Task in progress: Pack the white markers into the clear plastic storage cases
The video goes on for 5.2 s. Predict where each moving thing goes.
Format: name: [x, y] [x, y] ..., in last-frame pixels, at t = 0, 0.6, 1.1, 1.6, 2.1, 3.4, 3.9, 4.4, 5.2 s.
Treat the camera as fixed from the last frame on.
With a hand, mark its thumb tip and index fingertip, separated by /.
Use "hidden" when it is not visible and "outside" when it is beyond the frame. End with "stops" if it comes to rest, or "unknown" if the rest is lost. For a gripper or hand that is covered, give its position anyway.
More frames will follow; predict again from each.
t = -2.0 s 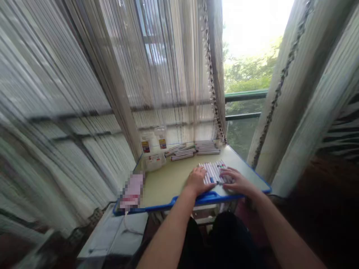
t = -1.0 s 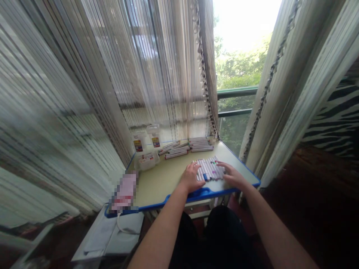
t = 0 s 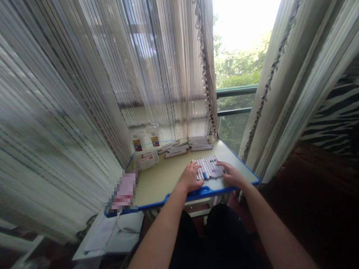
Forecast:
clear plastic storage case: [147, 160] [147, 160] [147, 160] [147, 160] [147, 162] [151, 163] [168, 168] [189, 177] hidden
left hand: [202, 182]/[202, 167] [202, 181]/[202, 167] [206, 179]/[201, 167] [199, 170]/[193, 160] [154, 155]/[149, 150] [137, 168]/[139, 161] [145, 155]/[145, 157] [166, 164]/[166, 164] unknown
right hand: [225, 176]/[214, 166] [222, 175]/[214, 166] [218, 176]/[213, 167] [214, 168]/[211, 162] [169, 151]/[168, 149] [162, 158]/[171, 148] [187, 176]/[183, 164] [213, 182]/[206, 169] [195, 161]/[192, 159]

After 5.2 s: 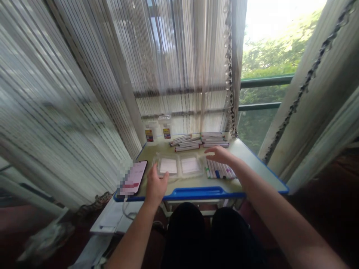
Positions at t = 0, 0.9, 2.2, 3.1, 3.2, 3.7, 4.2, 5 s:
white marker with green band: [207, 170] [207, 170] [207, 170] [206, 158] [206, 157] [210, 155] [210, 154] [201, 154]

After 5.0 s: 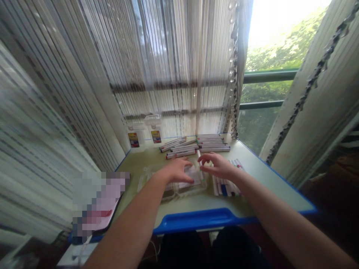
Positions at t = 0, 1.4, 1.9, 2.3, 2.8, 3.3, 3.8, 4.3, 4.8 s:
clear plastic storage case: [176, 186] [176, 183] [176, 183] [176, 183] [176, 183] [173, 183] [181, 185] [196, 198] [193, 197]
white marker with green band: [200, 162] [200, 156] [204, 162] [201, 167] [196, 161] [196, 169] [198, 165] [195, 164] [192, 162]
left hand: [193, 183]/[194, 166] [199, 164]/[196, 163] [196, 152]/[195, 147] [197, 154]/[195, 156] [186, 157]/[186, 155] [177, 168]/[176, 163] [182, 170]/[177, 161] [175, 182]/[173, 181] [177, 165]/[181, 163]
right hand: [201, 167]/[198, 163] [203, 151]/[202, 154] [201, 155]/[199, 151] [198, 162]/[196, 162] [198, 168]/[196, 164] [203, 173]/[196, 170] [204, 168]/[199, 166] [202, 165]/[198, 165] [200, 161]/[198, 161]

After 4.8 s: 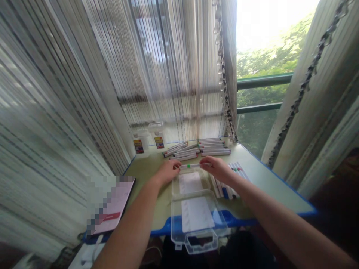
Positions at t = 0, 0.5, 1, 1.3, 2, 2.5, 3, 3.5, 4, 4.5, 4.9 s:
white marker with green band: [193, 166] [192, 171] [193, 175] stops
left hand: [179, 169]/[183, 167] [185, 175]/[185, 172] [186, 177]/[185, 175] [185, 177]/[185, 175] [185, 177]/[185, 177] [184, 179]/[184, 177] [184, 179]/[183, 178] [185, 178]/[184, 175] [186, 171]/[183, 173] [183, 178]/[185, 177] [183, 177]/[186, 176]
right hand: [201, 165]/[199, 165] [199, 169]/[198, 170] [202, 175]/[199, 174] [202, 174]/[199, 174] [204, 175]/[201, 174] [203, 175]/[200, 175] [204, 175]/[201, 176] [211, 166]/[210, 166] stops

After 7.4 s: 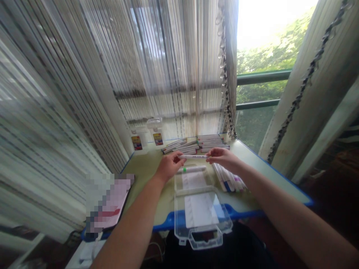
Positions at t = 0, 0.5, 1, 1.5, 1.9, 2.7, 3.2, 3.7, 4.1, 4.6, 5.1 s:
white marker: [195, 157] [193, 167] [193, 169] stops
left hand: [185, 160]/[184, 158] [184, 170]/[183, 169] [184, 172]/[183, 171] [181, 174]/[182, 173] [182, 174]/[181, 174] [181, 174]/[180, 173] [182, 174]/[182, 174] [182, 175]/[181, 174] [181, 175]/[180, 174] [181, 175]/[180, 174] [185, 170]/[182, 168]
right hand: [206, 161]/[208, 157] [207, 169]/[204, 167] [207, 169]/[204, 168] [205, 170]/[201, 169] [204, 169]/[202, 169] [203, 169]/[201, 170] [204, 170]/[201, 170] [204, 170]/[202, 171] [205, 170]/[203, 170] [205, 170]/[203, 170] [211, 162]/[210, 161]

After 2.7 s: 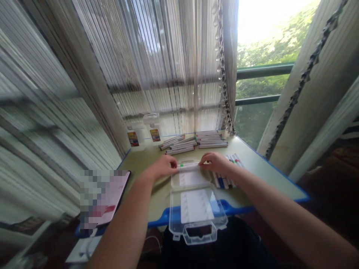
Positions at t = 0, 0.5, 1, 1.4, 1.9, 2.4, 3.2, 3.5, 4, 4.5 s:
white marker: [216, 180] [216, 180] [216, 180] [216, 180] [216, 180] [214, 176] [201, 154] [196, 155] [185, 162] [189, 178]
left hand: [178, 170]/[176, 170] [179, 171]/[178, 171] [179, 171]/[178, 170] [177, 171]/[177, 171] [177, 171]/[177, 171] [182, 166]/[179, 165] [191, 164]/[187, 162] [186, 158]/[185, 158] [177, 158]/[178, 156] [178, 169]/[180, 167]
right hand: [200, 166]/[198, 166] [201, 166]/[198, 167] [201, 166]/[199, 167] [202, 167]/[200, 167] [202, 167]/[200, 167] [208, 158]/[207, 157] [214, 143]/[218, 142] [208, 149]/[213, 147] [204, 153]/[202, 151] [205, 167]/[202, 167]

